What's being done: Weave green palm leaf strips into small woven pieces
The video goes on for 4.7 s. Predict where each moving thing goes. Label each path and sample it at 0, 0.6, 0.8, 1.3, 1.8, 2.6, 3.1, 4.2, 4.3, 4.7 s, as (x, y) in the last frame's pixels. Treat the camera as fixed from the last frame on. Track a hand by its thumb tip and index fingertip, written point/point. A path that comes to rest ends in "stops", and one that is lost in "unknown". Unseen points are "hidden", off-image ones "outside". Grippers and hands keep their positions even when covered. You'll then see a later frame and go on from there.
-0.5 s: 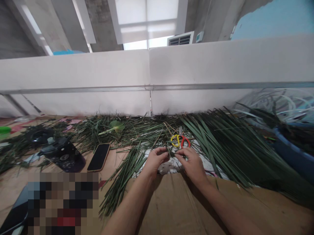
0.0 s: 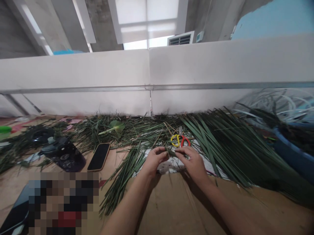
small woven palm leaf piece: (171, 152) (167, 148) (167, 146) (167, 146) (166, 146) (165, 147) (165, 145) (164, 148) (163, 148) (167, 147)
left hand: (170, 152)/(166, 150) (158, 145)/(156, 141) (158, 145)/(156, 141) (159, 145)/(155, 145) (162, 147)/(155, 146) (163, 146)/(154, 145) (158, 144)/(152, 143) (153, 144)/(156, 148) (158, 147)/(159, 151) (172, 150)/(172, 152)
right hand: (178, 152)/(176, 152) (175, 156)/(175, 154) (176, 154)/(177, 153) (176, 155)/(176, 153) (176, 153)/(176, 153) (170, 162)/(169, 164) (180, 151)/(178, 154) (185, 140)/(186, 139) (190, 135)/(191, 132) (178, 161)/(175, 160)

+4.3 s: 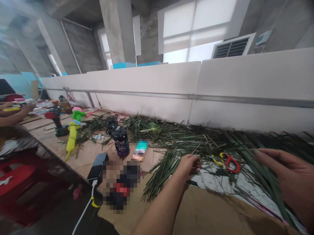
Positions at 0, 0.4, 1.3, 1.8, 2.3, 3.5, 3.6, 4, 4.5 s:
small woven palm leaf piece: (207, 159) (216, 159) (213, 153) (181, 122) (145, 125) hidden hidden hidden hidden
brown cardboard sheet: (213, 219) (213, 219) (213, 219) (213, 219) (213, 219) outside outside outside outside
left hand: (200, 157)/(201, 161) (224, 164)/(221, 166) (214, 157)/(214, 158) (182, 124)/(180, 127) (150, 123)/(149, 123) (232, 192)/(233, 194) (234, 195)/(234, 196) (239, 202)/(230, 198) (242, 198)/(232, 194)
right hand: (256, 154)/(254, 151) (232, 178)/(226, 176) (225, 185)/(220, 185) unknown

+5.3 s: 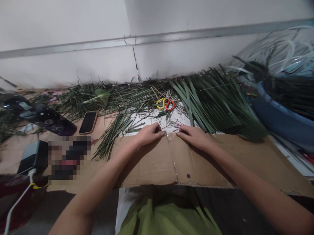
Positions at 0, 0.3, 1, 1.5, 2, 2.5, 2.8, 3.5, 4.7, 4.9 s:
brown cardboard sheet: (175, 159) (174, 161) (168, 140) stops
long green palm leaf strip: hidden hidden (184, 103) (175, 82) (162, 85) (165, 83) (172, 72) (194, 53) (187, 72) (186, 70)
left hand: (164, 133)/(161, 134) (165, 136)/(162, 136) (166, 102)/(167, 102) (149, 93)/(150, 91) (166, 101)/(167, 98) (169, 99)/(169, 98) (170, 100)/(166, 95) (177, 84)/(182, 95) (174, 88)/(168, 97) (173, 88)/(167, 97)
right hand: (178, 133)/(181, 137) (174, 136)/(177, 139) (187, 110)/(189, 113) (180, 90)/(180, 92) (163, 93)/(164, 97) (166, 91)/(168, 94) (168, 88)/(170, 93) (185, 74)/(184, 78) (181, 76)/(179, 73) (177, 80)/(176, 76)

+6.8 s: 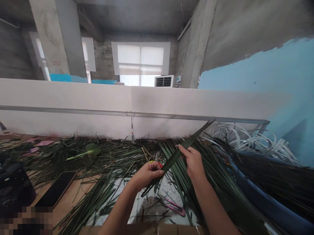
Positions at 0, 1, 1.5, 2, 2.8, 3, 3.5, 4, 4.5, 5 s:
long green palm leaf strip: (175, 157) (154, 156) (151, 154) (158, 152) (171, 158) (173, 159) (166, 157) (168, 160) (168, 161) (161, 163)
small pink thread snips: (174, 208) (174, 208) (169, 200) (174, 162) (186, 156) (186, 157) (170, 165) (172, 168) (171, 169) (168, 167)
left hand: (167, 172)/(159, 174) (156, 160)/(151, 163) (151, 160)/(149, 158) (157, 160)/(153, 162) (164, 167)/(162, 167) (168, 168)/(166, 169) (165, 162)/(162, 165) (167, 164)/(166, 167) (166, 165)/(165, 168) (162, 160)/(159, 163)
right hand: (178, 145)/(177, 146) (168, 189)/(167, 189) (173, 204)/(171, 205) (176, 169)/(170, 162) (177, 156)/(178, 156) (175, 158)/(179, 159) (170, 159)/(167, 166) (168, 160)/(168, 168) (168, 162)/(169, 169) (168, 162)/(163, 167)

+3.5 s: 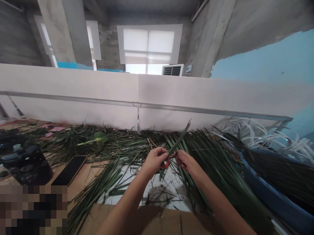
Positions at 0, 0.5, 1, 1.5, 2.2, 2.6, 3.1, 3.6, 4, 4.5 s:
long green palm leaf strip: (173, 148) (175, 152) (174, 153) (167, 154) (165, 161) (175, 159) (179, 152) (180, 151) (179, 152) (178, 155)
small pink thread snips: (178, 157) (179, 160) (178, 160) (175, 159) (178, 160) (189, 152) (196, 151) (194, 149) (192, 151) (190, 154)
left hand: (172, 154)/(168, 156) (174, 156)/(172, 158) (172, 157)/(172, 159) (169, 152)/(165, 154) (154, 147)/(150, 138) (163, 158)/(163, 162) (176, 158)/(175, 166) (177, 156)/(173, 162) (179, 158)/(174, 161) (179, 158)/(174, 158)
right hand: (178, 151)/(173, 157) (176, 152)/(174, 159) (175, 154)/(176, 160) (175, 153)/(169, 158) (169, 166)/(169, 165) (183, 155)/(180, 155) (184, 150)/(185, 151) (182, 150)/(184, 149) (180, 151)/(184, 152) (177, 153)/(183, 156)

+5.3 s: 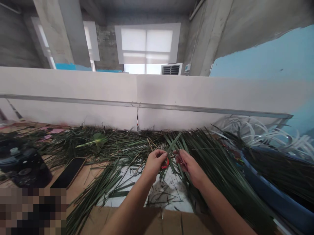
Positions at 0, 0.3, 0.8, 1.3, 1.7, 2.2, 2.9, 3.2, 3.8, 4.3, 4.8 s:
long green palm leaf strip: (170, 149) (172, 152) (172, 156) (164, 159) (167, 160) (172, 159) (171, 155) (170, 157) (164, 156) (167, 153) (167, 152)
small pink thread snips: (181, 159) (178, 161) (177, 164) (173, 162) (176, 161) (184, 155) (177, 165) (177, 165) (174, 162) (176, 159) (176, 158)
left hand: (171, 153)/(167, 157) (172, 155)/(168, 157) (174, 161)/(171, 161) (164, 150)/(158, 151) (170, 154)/(167, 156) (177, 164)/(173, 166) (173, 159)/(169, 161) (173, 158)/(169, 160) (164, 149)/(159, 152) (163, 147)/(167, 151) (169, 150)/(171, 152)
right hand: (178, 150)/(173, 155) (174, 153)/(171, 159) (172, 156)/(171, 161) (165, 166)/(166, 164) (168, 163)/(168, 161) (173, 156)/(175, 156) (171, 156)/(174, 164) (173, 156)/(171, 163) (167, 166)/(167, 164) (169, 161)/(170, 161) (170, 161)/(169, 159)

